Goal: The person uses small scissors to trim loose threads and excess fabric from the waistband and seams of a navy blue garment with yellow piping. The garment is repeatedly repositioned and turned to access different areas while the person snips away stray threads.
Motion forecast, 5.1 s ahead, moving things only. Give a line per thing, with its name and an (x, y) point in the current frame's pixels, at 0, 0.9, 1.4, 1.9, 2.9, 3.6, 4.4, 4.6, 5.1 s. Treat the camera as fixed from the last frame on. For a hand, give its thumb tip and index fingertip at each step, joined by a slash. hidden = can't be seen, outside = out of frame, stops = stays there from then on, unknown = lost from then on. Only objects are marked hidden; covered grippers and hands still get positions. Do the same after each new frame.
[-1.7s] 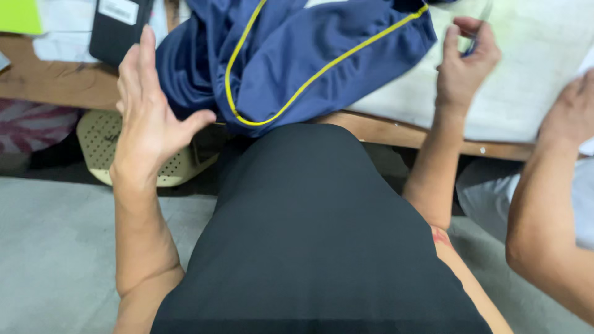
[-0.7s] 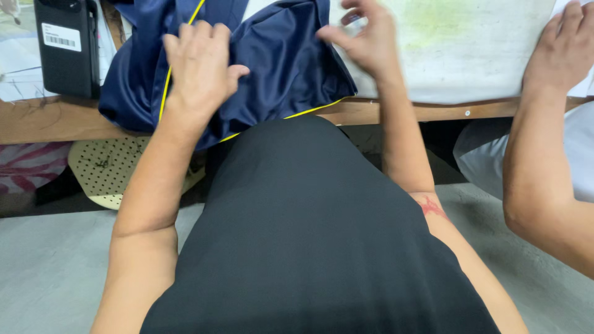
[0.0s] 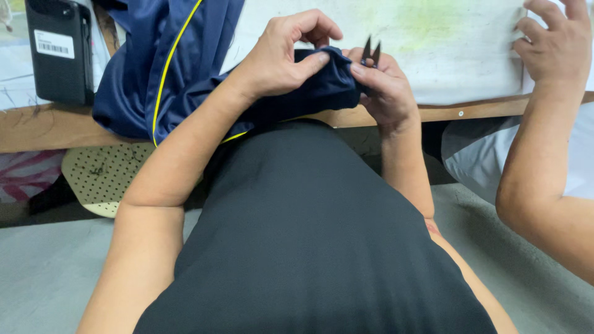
navy garment with yellow piping: (200, 60) (208, 51) (203, 48) (203, 52) (203, 54) (203, 56) (203, 57) (204, 57) (208, 22)
blue-handled thread snips: (369, 59) (411, 53) (350, 66) (352, 63) (367, 55) (363, 53) (339, 58) (342, 56) outside
left hand: (325, 57)/(333, 35) (314, 62)/(325, 55) (312, 49)/(322, 49) (313, 47)/(324, 45) (321, 64)/(335, 33) (310, 16)/(301, 29) (317, 19)/(312, 29) (320, 18)/(310, 33) (198, 43)/(194, 43)
right hand: (360, 65)/(354, 76) (366, 50)/(366, 38) (340, 60)/(346, 68) (338, 56)/(345, 67) (360, 44)/(357, 48) (358, 46)/(360, 35) (328, 48)/(336, 58) (331, 46)/(339, 55) outside

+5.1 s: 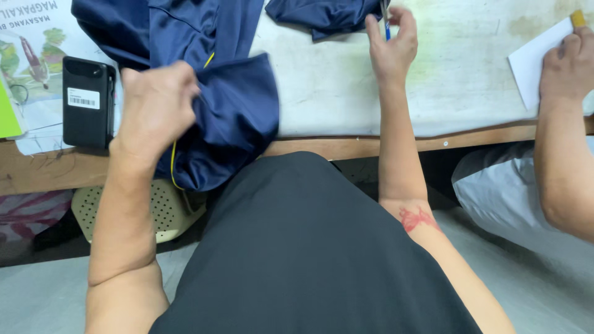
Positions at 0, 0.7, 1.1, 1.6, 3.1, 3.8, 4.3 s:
navy garment with yellow piping: (209, 65) (201, 76) (183, 67) (223, 64) (259, 51) (253, 44) (250, 43)
blue-handled thread snips: (386, 22) outside (227, 89) (295, 71) (327, 85) (339, 76) (330, 75)
left hand: (200, 83)/(197, 83) (56, 124)/(28, 110) (130, 148)/(125, 153) (138, 55)/(133, 45) (308, 103)/(311, 70) (295, 63)/(302, 62) (296, 60)/(303, 67)
right hand: (370, 14)/(390, 8) outside (216, 92)/(216, 77) (286, 63)/(283, 60) (316, 69)/(323, 68) (325, 70)/(340, 73) (319, 68)/(326, 77)

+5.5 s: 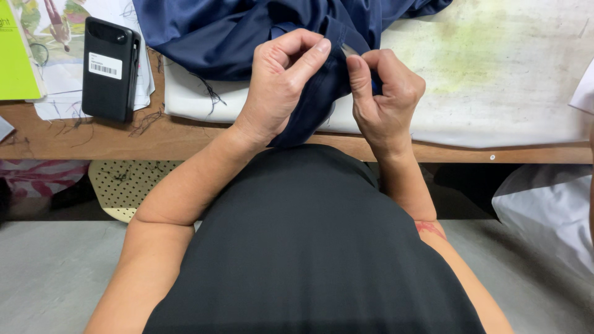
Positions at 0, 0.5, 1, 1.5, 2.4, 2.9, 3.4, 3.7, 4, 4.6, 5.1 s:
navy garment with yellow piping: (274, 23) (271, 21) (269, 21) (265, 25) (274, 24) (276, 23) (275, 22) (276, 22) (275, 23) (251, 28) (251, 25)
blue-handled thread snips: (362, 65) (359, 58) (365, 52) (368, 46) (351, 71) (364, 67) (370, 69) (348, 62) (368, 37) (347, 68) (348, 69)
left hand: (327, 45)/(333, 56) (325, 43)/(333, 48) (323, 41)/(334, 40) (321, 45)/(329, 47) (330, 70)/(329, 66) (324, 60)/(331, 56) (322, 58)/(326, 55) (325, 62)/(324, 58) (326, 55)/(323, 50) (314, 41)/(307, 48) (314, 41)/(307, 48)
right hand: (349, 54)/(356, 69) (350, 47)/(350, 65) (356, 39)/(358, 58) (363, 39)/(360, 56) (343, 55)/(349, 57) (348, 59)/(359, 65) (356, 53)/(356, 68) (334, 46)/(343, 53) (343, 51)/(344, 61) (331, 66)/(349, 60) (330, 57)/(339, 65)

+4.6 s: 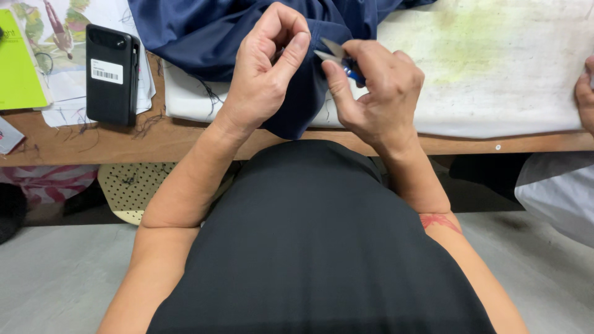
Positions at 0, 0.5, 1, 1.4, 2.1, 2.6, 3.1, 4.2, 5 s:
navy garment with yellow piping: (246, 28) (245, 25) (242, 26) (237, 26) (241, 24) (242, 23) (242, 28) (228, 38) (257, 42)
blue-handled thread snips: (343, 63) (345, 64) (359, 51) (364, 44) (346, 68) (357, 69) (346, 63) (332, 80) (379, 66)
left hand: (310, 37)/(303, 45) (310, 38)/(303, 45) (305, 35)/(296, 46) (302, 40)/(293, 47) (305, 39)/(296, 45) (308, 40)/(299, 46) (303, 43)/(296, 48) (277, 90)/(282, 65) (328, 57)/(338, 25)
right hand: (327, 62)/(345, 56) (326, 53)/(336, 61) (334, 37)/(344, 41) (332, 37)/(346, 30) (324, 66)/(343, 60) (342, 59)/(347, 66) (312, 63)/(324, 24) (314, 91)/(310, 84) (342, 54)/(348, 52)

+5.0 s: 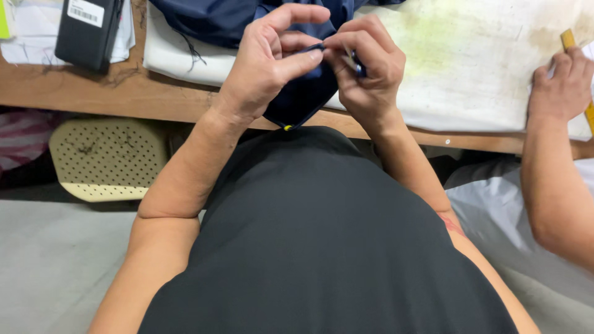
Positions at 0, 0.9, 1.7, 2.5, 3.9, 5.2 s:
navy garment with yellow piping: (251, 19) (263, 8) (265, 3) (290, 1) (280, 3) (296, 7)
blue-handled thread snips: (357, 63) (366, 56) (353, 54) (393, 17) (383, 11) (358, 53)
left hand: (314, 47)/(326, 21) (325, 27)/(314, 34) (328, 27)/(311, 36) (326, 52)/(325, 39) (314, 47)/(319, 28) (330, 70)/(327, 28)
right hand: (326, 48)/(333, 45) (354, 53)/(368, 57) (343, 55)/(357, 59) (360, 27)/(360, 41) (347, 20)/(350, 28) (327, 48)/(337, 41)

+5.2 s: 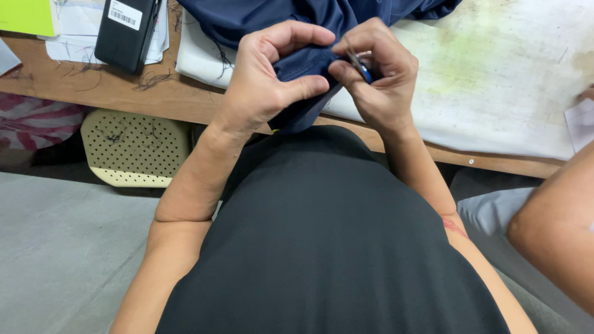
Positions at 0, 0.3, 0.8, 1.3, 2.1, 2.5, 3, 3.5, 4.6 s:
navy garment with yellow piping: (297, 17) (300, 19) (307, 24) (300, 21) (306, 21) (308, 25) stops
blue-handled thread snips: (360, 65) (377, 48) (357, 71) (359, 68) (380, 77) (421, 42) (380, 84) (380, 83) (427, 68)
left hand: (329, 82)/(328, 39) (328, 60)/(326, 54) (335, 64)/(335, 59) (338, 63)/(335, 59) (337, 70)/(339, 59) (337, 76)/(353, 56) (341, 76)/(355, 52) (343, 75)/(357, 53) (380, 88)/(382, 68)
right hand: (329, 59)/(339, 52) (354, 41)/(352, 53) (362, 63)/(357, 84) (363, 61)/(357, 85) (349, 70)/(360, 70) (410, 58)/(405, 62) (367, 75)/(376, 81) (359, 77)/(377, 82) (411, 67)/(400, 85)

